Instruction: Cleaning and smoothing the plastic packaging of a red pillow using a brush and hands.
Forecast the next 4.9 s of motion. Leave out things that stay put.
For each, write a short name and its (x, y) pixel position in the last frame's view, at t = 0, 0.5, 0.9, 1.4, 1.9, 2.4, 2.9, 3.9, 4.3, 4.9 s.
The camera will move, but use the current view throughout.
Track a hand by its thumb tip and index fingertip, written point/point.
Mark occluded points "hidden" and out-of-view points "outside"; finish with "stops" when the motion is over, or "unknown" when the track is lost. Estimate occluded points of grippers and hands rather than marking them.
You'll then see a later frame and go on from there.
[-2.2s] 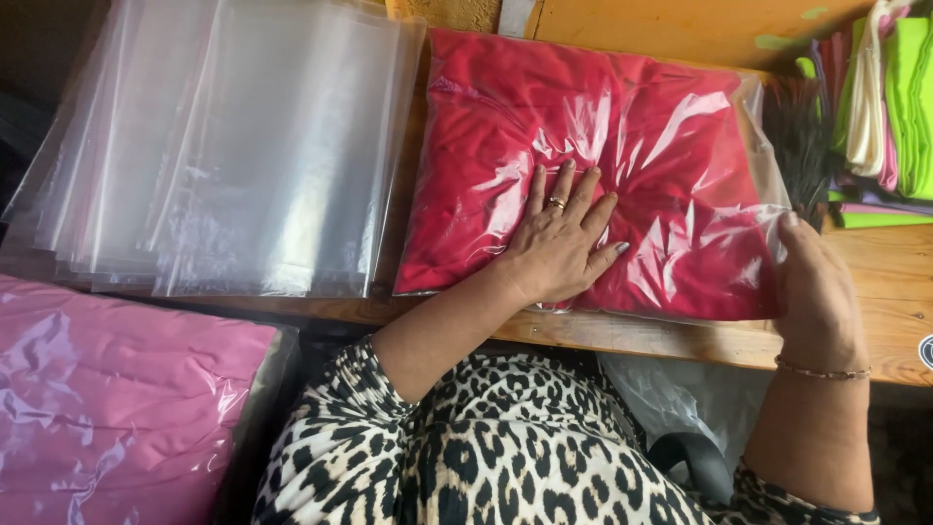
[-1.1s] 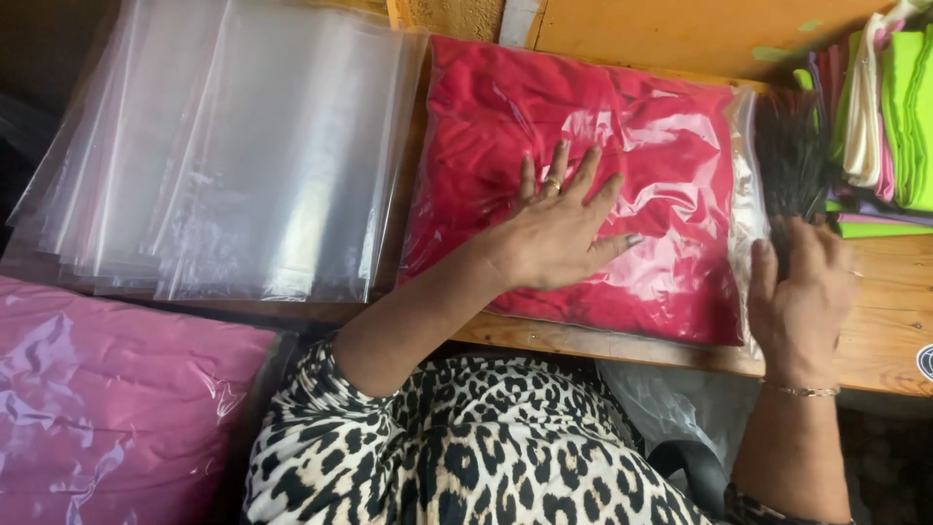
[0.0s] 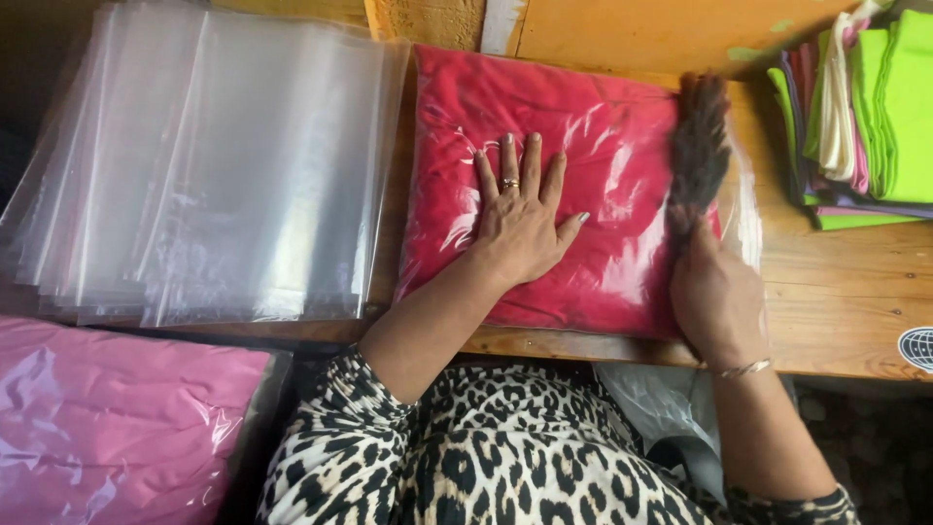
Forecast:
red pillow in clear plastic bag: (569, 193) (569, 197) (567, 198) (545, 222) stops
dark feather brush: (692, 204) (756, 214) (625, 227) (767, 175) (650, 161) (534, 158) (513, 167) (537, 148) (501, 174) (716, 187)
left hand: (582, 215)/(559, 151) (588, 210)/(561, 143) (593, 237)/(577, 181) (591, 269)/(579, 198) (615, 294)/(621, 217) (620, 314)/(606, 212) (618, 315)/(603, 213) (615, 306)/(596, 202) (617, 303)/(594, 202) (614, 283)/(586, 205)
right hand: (687, 240)/(690, 220) (758, 248)/(765, 261) (657, 282)/(651, 238) (755, 215)/(764, 194) (676, 175)/(663, 157) (579, 172)/(565, 161) (557, 181)/(547, 175) (570, 155)/(554, 145) (554, 198)/(549, 194) (720, 213)/(732, 232)

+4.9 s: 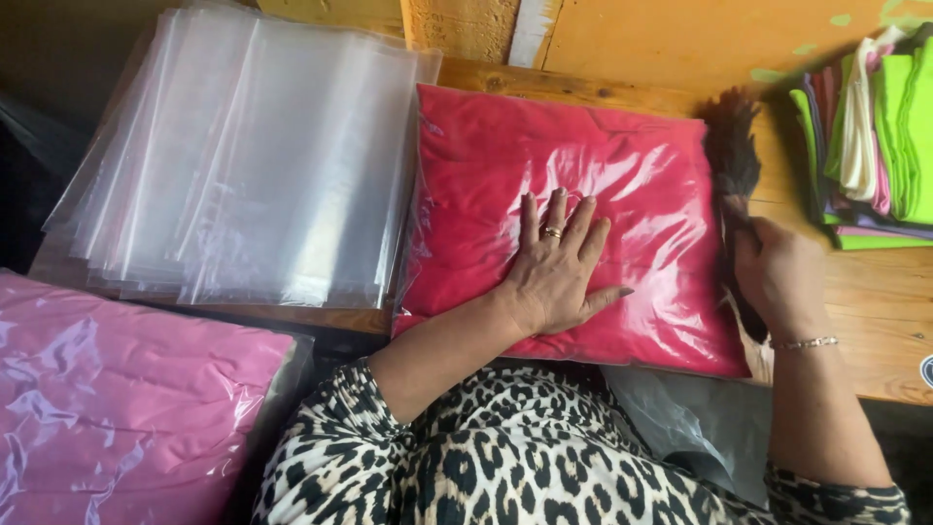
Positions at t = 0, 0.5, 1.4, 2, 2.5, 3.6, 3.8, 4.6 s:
dark feather brush: (735, 204) (675, 228) (589, 235) (684, 217) (787, 224) (798, 192) (798, 192) (847, 211)
left hand: (629, 291)/(605, 215) (619, 288)/(587, 186) (621, 285)/(584, 183) (620, 275)/(584, 183) (631, 286)/(603, 202) (623, 279)/(601, 207) (625, 274)/(600, 206) (633, 313)/(627, 230)
right hand: (739, 230)/(749, 250) (677, 275)/(684, 243) (590, 314)/(596, 302) (689, 280)/(684, 246) (791, 260)/(794, 252) (747, 219)/(741, 237) (757, 216)/(756, 231) (836, 242)/(848, 232)

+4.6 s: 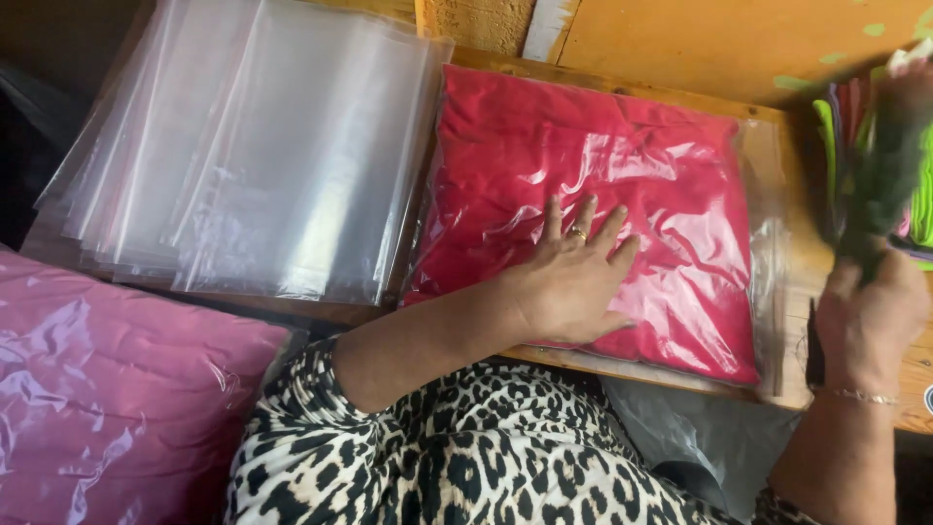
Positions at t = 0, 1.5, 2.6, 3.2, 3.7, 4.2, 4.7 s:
dark feather brush: (867, 226) (752, 212) (664, 217) (692, 225) (722, 229) (681, 230) (612, 229)
left hand: (639, 323)/(639, 236) (643, 186)/(613, 127) (621, 178)/(597, 97) (623, 172)/(594, 98) (617, 172)/(590, 97) (619, 168)/(585, 94) (617, 167)/(581, 94)
right hand: (854, 257)/(866, 247) (749, 244)/(754, 228) (673, 253)/(674, 228) (683, 257)/(695, 235) (723, 257)/(725, 259) (691, 265)/(686, 252) (627, 270)/(621, 240)

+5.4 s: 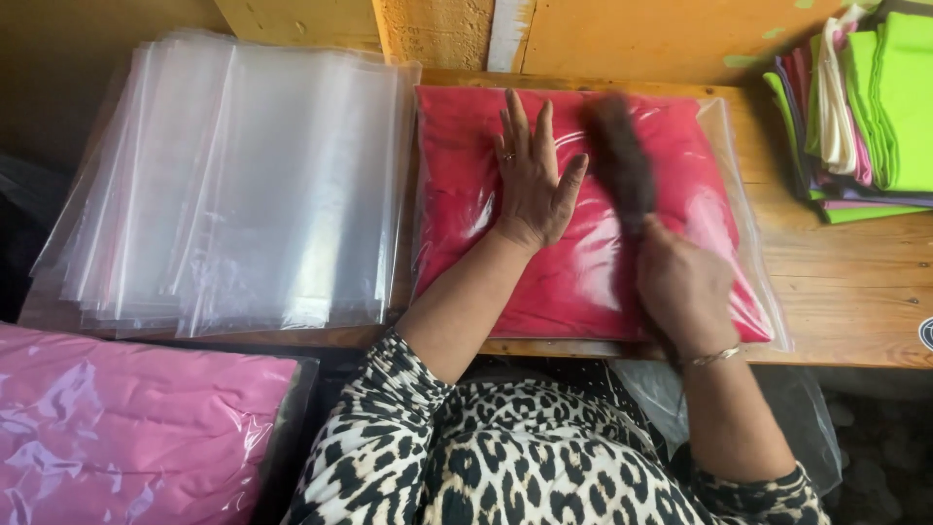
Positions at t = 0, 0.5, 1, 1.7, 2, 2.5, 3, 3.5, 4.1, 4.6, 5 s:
red pillow in clear plastic bag: (574, 216) (576, 216) (569, 215) (569, 218) (571, 217) (573, 218) (572, 215) (572, 214) (560, 215) (643, 84) (570, 200)
dark feather brush: (636, 211) (593, 240) (697, 231) (636, 233) (674, 215) (623, 209) (574, 240) (763, 199) (759, 183) stops
left hand: (585, 159)/(548, 99) (587, 160)/(549, 106) (584, 160)/(549, 106) (586, 161)/(549, 109) (585, 158)/(546, 106) (578, 160)/(544, 112) (581, 168)/(549, 104) (613, 199)/(596, 166) (605, 297)/(600, 222) (631, 241)/(659, 143) (643, 400)/(634, 357)
right hand: (652, 240)/(647, 234) (603, 280)/(602, 250) (688, 257)/(699, 244) (637, 285)/(642, 251) (676, 249)/(684, 227) (637, 238)/(634, 216) (594, 280)/(584, 248) (750, 224)/(777, 209) (580, 149)/(593, 90) (775, 95)/(779, 70) (632, 335)/(638, 312)

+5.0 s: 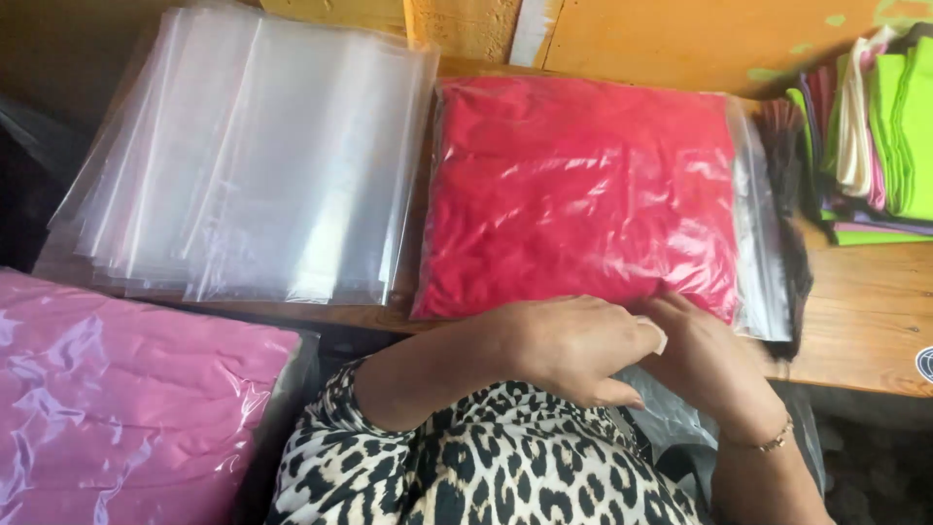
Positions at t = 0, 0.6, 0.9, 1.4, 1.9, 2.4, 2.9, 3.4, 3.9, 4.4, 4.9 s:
dark feather brush: (787, 219) (790, 223) (738, 196) (683, 207) (558, 200) (775, 211) (679, 179) (617, 162) (756, 212) (628, 228) (743, 205)
left hand: (642, 399)/(636, 357) (597, 237)/(564, 176) (614, 181)/(574, 99) (586, 185)/(552, 122) (582, 200)/(546, 108) (585, 197)/(561, 114) (583, 197)/(558, 119) (574, 202)/(543, 107) (594, 189)/(574, 143) (583, 189)/(551, 119) (579, 191)/(547, 110)
right hand: (636, 336)/(643, 315) (798, 270)/(818, 278) (718, 270)/(742, 213) (688, 235)/(692, 240) (572, 274)/(566, 237) (776, 248)/(782, 254) (691, 197)/(688, 195) (619, 247)/(628, 178) (753, 250)/(752, 260) (651, 287)/(654, 253) (731, 264)/(739, 225)

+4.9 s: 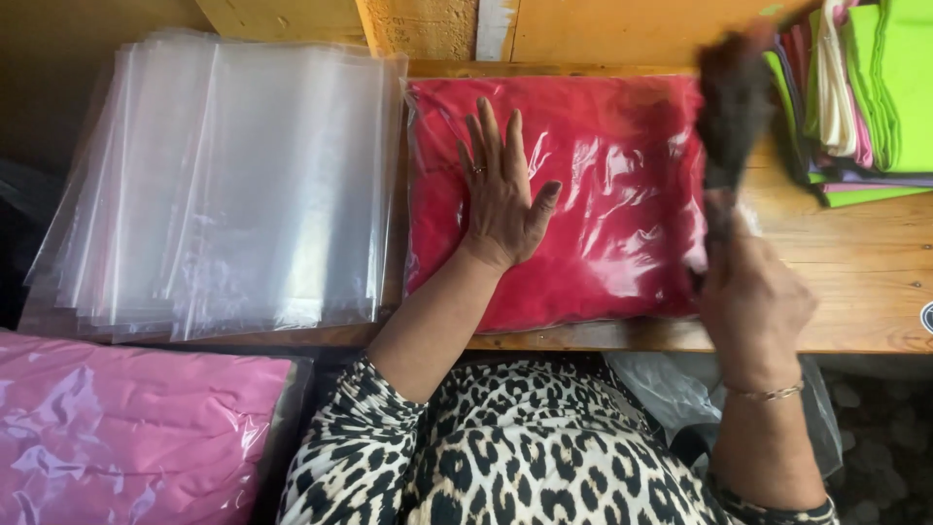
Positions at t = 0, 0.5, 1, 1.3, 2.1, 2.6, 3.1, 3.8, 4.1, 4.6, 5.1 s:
red pillow in clear plastic bag: (566, 201) (565, 199) (569, 201) (562, 200) (564, 204) (566, 210) (547, 238) (557, 250) stops
dark feather brush: (723, 182) (731, 197) (433, 138) (689, 163) (736, 206) (790, 210) stops
left hand: (555, 188)/(514, 108) (555, 191)/(515, 107) (543, 202)/(496, 106) (546, 189)/(522, 114) (557, 183)/(540, 135) (542, 205)/(502, 170) (581, 305)/(542, 254) (545, 240)/(514, 182) (552, 219)/(517, 172) (576, 193)/(547, 137) (575, 181)/(548, 136)
right hand: (718, 243)/(723, 202) (736, 232)/(741, 211) (549, 256)/(530, 228) (697, 171)/(696, 177) (750, 240)/(746, 233) (643, 286)/(694, 233) (647, 215)/(681, 155) (606, 255)/(646, 196) (652, 206)/(682, 152) (579, 203)/(609, 152) (597, 200)/(621, 144)

